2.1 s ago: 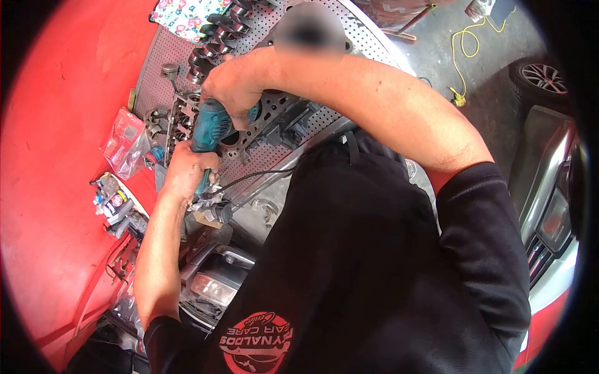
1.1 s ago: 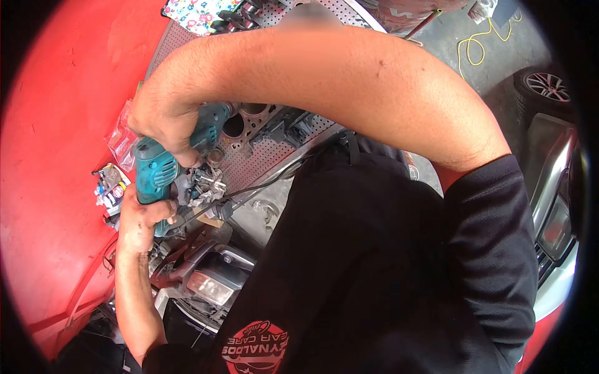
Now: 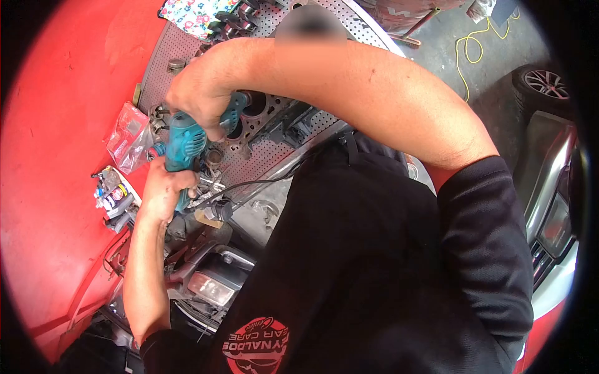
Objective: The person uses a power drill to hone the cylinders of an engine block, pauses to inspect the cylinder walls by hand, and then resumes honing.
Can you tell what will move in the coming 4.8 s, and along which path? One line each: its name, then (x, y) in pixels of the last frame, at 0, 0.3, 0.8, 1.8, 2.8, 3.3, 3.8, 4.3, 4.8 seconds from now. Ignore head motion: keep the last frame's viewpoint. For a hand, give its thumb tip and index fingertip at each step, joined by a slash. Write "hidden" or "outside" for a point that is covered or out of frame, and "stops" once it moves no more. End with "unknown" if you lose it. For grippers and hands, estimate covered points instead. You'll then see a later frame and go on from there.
teal corded power drill with honing attachment: (187, 140) (208, 122) (217, 114) (154, 171) (189, 135) (213, 120) (210, 120) (157, 171) (157, 170)
left hand: (194, 178)/(195, 173) (212, 159)/(212, 157) (217, 154)/(215, 151) (167, 210)/(166, 192) (194, 176)/(195, 170) (215, 158)/(215, 155) (212, 158)/(212, 155) (168, 210)/(170, 193) (168, 207)/(171, 193)
right hand: (229, 134)/(199, 119) (249, 120)/(217, 106) (253, 121)/(215, 101) (196, 166)/(172, 147) (230, 136)/(192, 123) (251, 122)/(205, 103) (250, 122)/(208, 107) (201, 167)/(182, 147) (202, 164)/(179, 144)

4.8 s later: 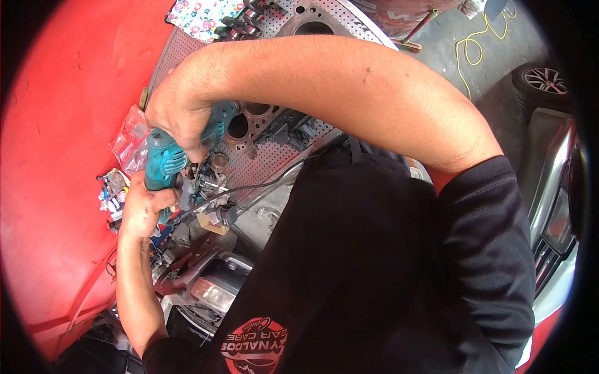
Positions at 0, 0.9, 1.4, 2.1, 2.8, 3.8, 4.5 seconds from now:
teal corded power drill with honing attachment: (167, 159) (207, 125) (226, 113) (170, 156) (173, 150) (221, 115) (202, 127)
left hand: (175, 196)/(178, 184) (208, 161)/(207, 160) (222, 149)/(221, 149) (177, 193)/(180, 186) (182, 189)/(184, 180) (222, 152)/(221, 151) (206, 163)/(207, 159)
right hand: (211, 153)/(188, 136) (246, 125)/(201, 109) (262, 117)/(220, 94) (214, 153)/(180, 136) (215, 151)/(183, 134) (258, 116)/(215, 101) (241, 125)/(207, 115)

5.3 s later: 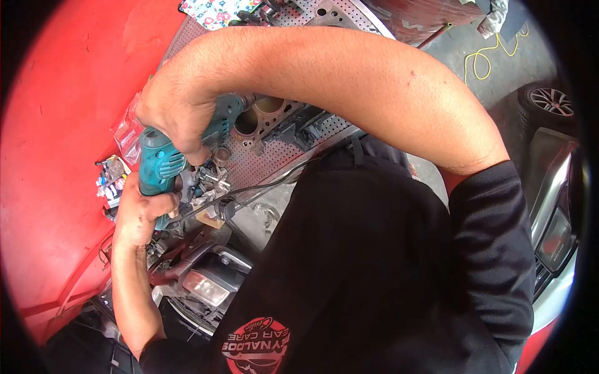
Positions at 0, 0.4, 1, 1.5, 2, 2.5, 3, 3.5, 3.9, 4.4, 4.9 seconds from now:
teal corded power drill with honing attachment: (162, 159) (183, 143) (212, 119) (235, 111) (218, 126) (172, 162) (184, 151) (199, 134) (224, 117) (230, 112) (186, 151)
left hand: (175, 200)/(177, 186) (190, 185)/(192, 174) (213, 159)/(213, 158) (234, 148)/(233, 146) (219, 163)/(219, 160) (184, 202)/(186, 187) (194, 190)/(195, 181) (204, 172)/(206, 165) (225, 155)/(223, 155) (230, 150)/(227, 149) (197, 190)/(198, 182)
right hand: (213, 151)/(192, 130) (227, 141)/(198, 122) (254, 122)/(215, 109) (271, 115)/(230, 95) (260, 127)/(222, 109) (224, 154)/(201, 132) (232, 148)/(198, 127) (242, 133)/(211, 119) (262, 119)/(220, 100) (269, 116)/(226, 96) (235, 144)/(201, 127)

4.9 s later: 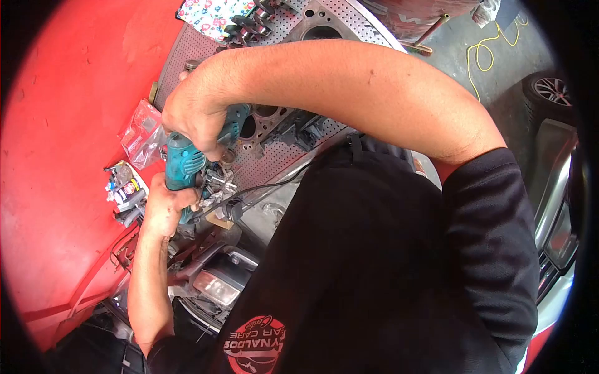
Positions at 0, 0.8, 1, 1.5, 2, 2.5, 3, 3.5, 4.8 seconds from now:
teal corded power drill with honing attachment: (185, 159) (181, 164) (181, 163) (203, 144) (233, 119) (230, 117) (184, 156) (170, 167) (228, 125)
left hand: (197, 195)/(198, 187) (194, 201)/(194, 190) (194, 200)/(194, 191) (210, 179)/(211, 174) (232, 152)/(231, 152) (230, 150)/(231, 147) (193, 190)/(196, 180) (183, 201)/(184, 190) (230, 158)/(230, 156)
right hand: (230, 151)/(199, 135) (220, 147)/(202, 139) (227, 155)/(196, 138) (244, 139)/(210, 126) (269, 121)/(225, 103) (269, 118)/(229, 105) (225, 143)/(202, 131) (212, 148)/(195, 141) (264, 120)/(223, 108)

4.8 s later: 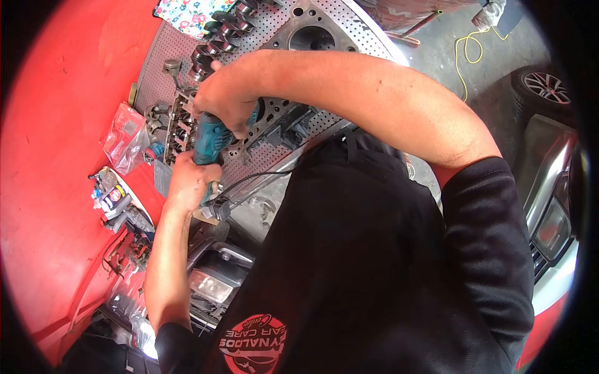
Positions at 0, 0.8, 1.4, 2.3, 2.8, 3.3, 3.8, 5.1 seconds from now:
teal corded power drill with honing attachment: (212, 137) (199, 153) (162, 195) (172, 176) (196, 149) (217, 130) (204, 145) (167, 187)
left hand: (217, 171)/(216, 169) (208, 188)/(208, 183) (180, 227)/(180, 211) (188, 212)/(187, 198) (204, 185)/(206, 179) (220, 165)/(219, 164) (211, 181)/(210, 177) (183, 221)/(183, 208)
right hand: (250, 131)/(206, 118) (242, 144)/(206, 131) (207, 173)/(184, 159) (219, 161)/(194, 143) (237, 141)/(201, 128) (254, 127)/(211, 110) (247, 141)/(210, 125) (211, 174)/(186, 151)

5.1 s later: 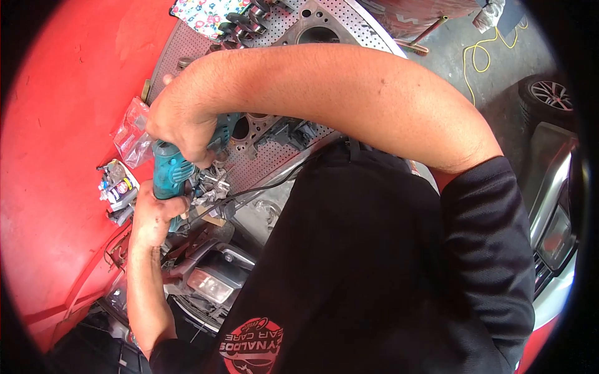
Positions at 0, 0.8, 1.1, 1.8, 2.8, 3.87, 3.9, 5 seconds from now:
teal corded power drill with honing attachment: (173, 168) (225, 124) (228, 117) (218, 204) (240, 246) (230, 238) (228, 236) (200, 233)
left hand: (186, 203)/(187, 192) (226, 158)/(225, 158) (227, 154)/(226, 153) (254, 249)/(218, 230) (223, 254)/(236, 233) (213, 248)/(226, 222) (211, 245)/(224, 220) (177, 242)/(198, 212)
right hand: (217, 156)/(195, 135) (262, 123)/(223, 105) (262, 118)/(221, 101) (227, 252)/(227, 246) (242, 264)/(227, 264) (242, 143)/(253, 113) (235, 143)/(250, 117) (206, 127)/(228, 107)

